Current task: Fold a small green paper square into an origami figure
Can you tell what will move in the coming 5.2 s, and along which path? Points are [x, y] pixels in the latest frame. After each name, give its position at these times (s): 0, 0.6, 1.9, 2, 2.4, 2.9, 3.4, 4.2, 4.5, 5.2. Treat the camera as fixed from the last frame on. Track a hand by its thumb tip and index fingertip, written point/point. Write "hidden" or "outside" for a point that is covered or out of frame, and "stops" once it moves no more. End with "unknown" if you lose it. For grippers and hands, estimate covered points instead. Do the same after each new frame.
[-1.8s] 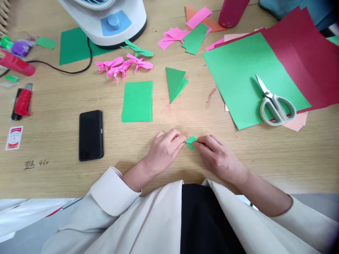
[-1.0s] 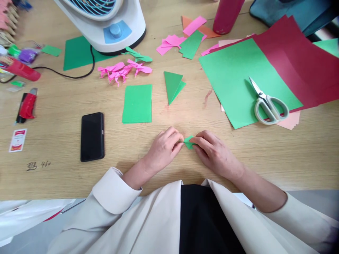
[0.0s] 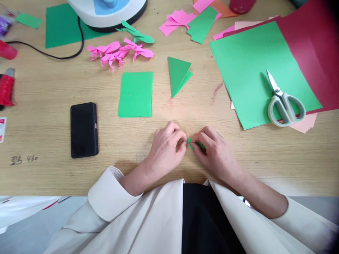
small green origami paper: [191, 143] [191, 143] [194, 140] [194, 140] [194, 143] [196, 144] [200, 143] [207, 138] [203, 137] [196, 136]
left hand: [183, 141]/[184, 143] [183, 141]/[184, 143] [178, 149]/[189, 142] [178, 150]/[189, 142] [185, 146]/[188, 142] [190, 141]/[189, 142] [194, 142]/[198, 135] [209, 141]/[200, 138] [205, 137]/[199, 136] [198, 137]/[201, 136]
right hand: [195, 142]/[194, 146] [194, 142]/[193, 146] [201, 152]/[189, 146] [201, 153]/[190, 146] [204, 147]/[196, 147] [199, 145]/[197, 138] [197, 146]/[197, 141] [200, 144]/[200, 149] [214, 141]/[212, 138] [206, 143]/[202, 138]

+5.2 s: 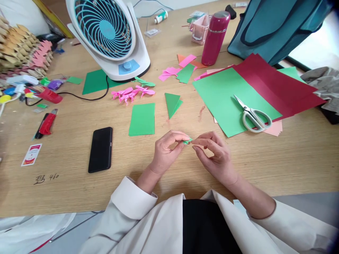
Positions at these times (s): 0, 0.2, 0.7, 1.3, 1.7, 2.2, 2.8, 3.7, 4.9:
small green origami paper: [188, 142] [191, 144] [192, 143] [194, 143] [196, 143] [196, 143] [198, 143] [192, 152] [189, 152]
left hand: [188, 142]/[191, 141] [192, 144]/[192, 143] [190, 143]/[190, 139] [186, 142]/[184, 143] [186, 143]/[186, 142] [185, 143]/[186, 144] [187, 145]/[188, 148] [184, 154]/[186, 156] [184, 153]/[186, 157]
right hand: [196, 147]/[191, 143] [192, 146]/[190, 139] [189, 146]/[193, 149] [194, 145]/[193, 146] [191, 145]/[193, 146] [190, 144]/[193, 147] [191, 143]/[193, 146] [194, 150]/[189, 145] [192, 153]/[192, 158]

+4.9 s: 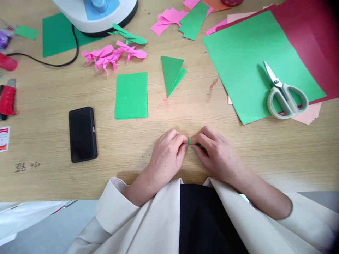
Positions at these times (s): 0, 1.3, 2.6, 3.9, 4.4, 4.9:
small green origami paper: [191, 143] [194, 144] [196, 144] [203, 149] [203, 142] [203, 141]
left hand: [185, 143]/[187, 148] [184, 144]/[185, 145] [187, 144]/[189, 145] [196, 143]/[200, 141] [205, 141]/[199, 140] [211, 142]/[200, 140]
right hand: [195, 144]/[194, 149] [203, 149]/[193, 150] [207, 147]/[196, 151] [202, 150]/[202, 146] [200, 144]/[205, 148] [202, 143]/[211, 149]

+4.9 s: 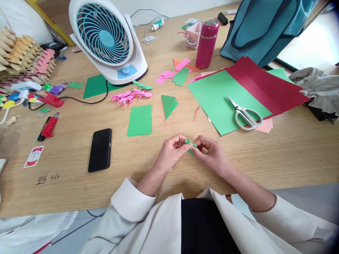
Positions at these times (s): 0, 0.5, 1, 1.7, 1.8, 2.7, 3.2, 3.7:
left hand: [195, 145]/[189, 146] [193, 146]/[187, 149] [194, 147]/[189, 150] [189, 143]/[184, 145] [190, 143]/[184, 146] [186, 141]/[178, 148] [185, 140]/[182, 148] [187, 142]/[182, 147]
right hand: [191, 147]/[197, 152] [192, 144]/[193, 144] [191, 144]/[193, 148] [192, 140]/[186, 152] [191, 142]/[186, 152] [186, 147]/[189, 150] [184, 150]/[183, 154] [184, 150]/[182, 155]

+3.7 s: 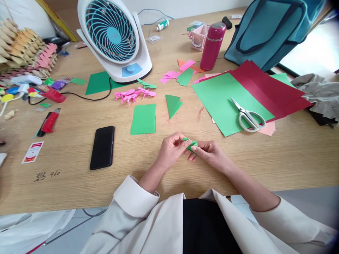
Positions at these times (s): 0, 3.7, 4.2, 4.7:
small green origami paper: [191, 145] [195, 139] [195, 140] [200, 132]
right hand: [190, 149]/[186, 155] [198, 148]/[200, 158] [198, 148]/[200, 158] [200, 143]/[199, 153]

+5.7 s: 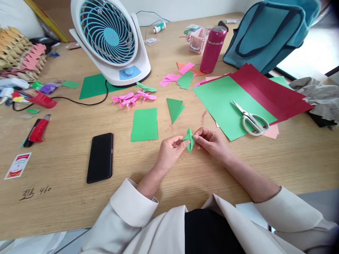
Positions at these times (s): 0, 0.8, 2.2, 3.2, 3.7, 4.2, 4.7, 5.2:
small green origami paper: [189, 140] [189, 141] [191, 153] [189, 156] [189, 156] [186, 155] [185, 154] [186, 149]
left hand: [192, 142]/[190, 144] [187, 146]/[187, 134] [191, 145]/[189, 146] [192, 148]/[188, 146] [194, 149]/[189, 139] [195, 154]/[187, 148] [196, 152]/[189, 147] [193, 151]/[190, 145]
right hand: [193, 136]/[196, 140] [191, 139]/[194, 139] [194, 145]/[191, 144] [196, 154]/[193, 150] [195, 155]/[193, 156] [196, 155]/[193, 156] [196, 154]/[193, 153] [199, 147]/[198, 148]

